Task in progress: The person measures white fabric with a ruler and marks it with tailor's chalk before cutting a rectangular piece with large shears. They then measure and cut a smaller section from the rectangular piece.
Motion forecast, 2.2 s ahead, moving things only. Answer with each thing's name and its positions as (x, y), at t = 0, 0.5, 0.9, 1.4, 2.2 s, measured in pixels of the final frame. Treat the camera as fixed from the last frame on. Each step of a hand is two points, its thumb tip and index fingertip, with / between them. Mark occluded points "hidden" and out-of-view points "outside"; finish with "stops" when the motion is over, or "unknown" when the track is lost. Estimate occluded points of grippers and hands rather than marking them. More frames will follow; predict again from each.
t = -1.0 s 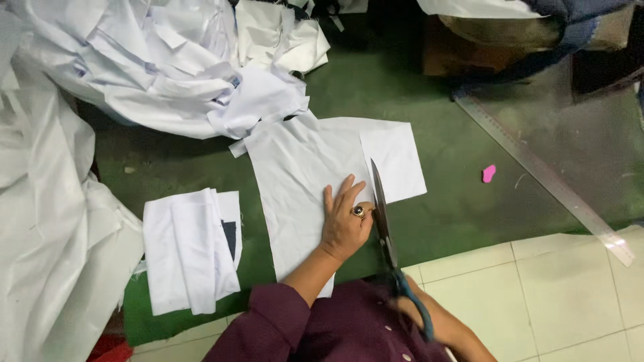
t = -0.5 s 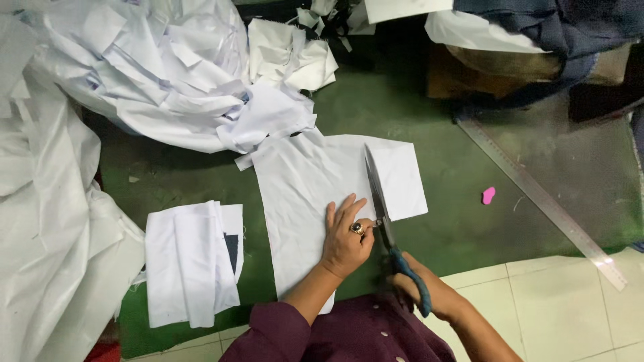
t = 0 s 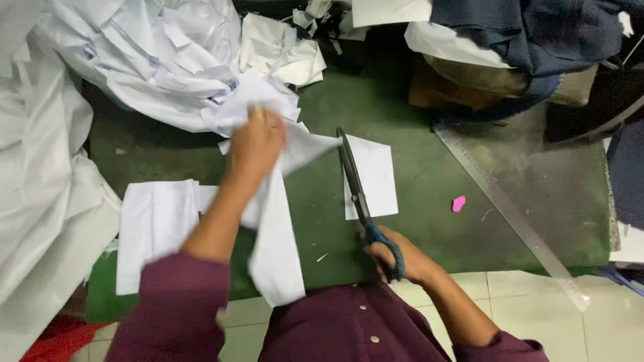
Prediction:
large shears with teal handles: (363, 209) (467, 237) (459, 187) (475, 158) (469, 168)
large white fabric remnant: (274, 196) (284, 63) stops
small white four-sided fabric piece: (370, 179) (370, 179) (366, 181) (358, 190) (373, 175)
left hand: (281, 123)/(276, 137) (351, 196)/(331, 188) (354, 204)/(351, 204) (348, 214)/(343, 205) (155, 256)/(125, 260)
right hand: (367, 250)/(368, 250) (477, 271)/(488, 273) (496, 221)/(486, 196) (472, 192)/(474, 152) (376, 173)/(391, 160)

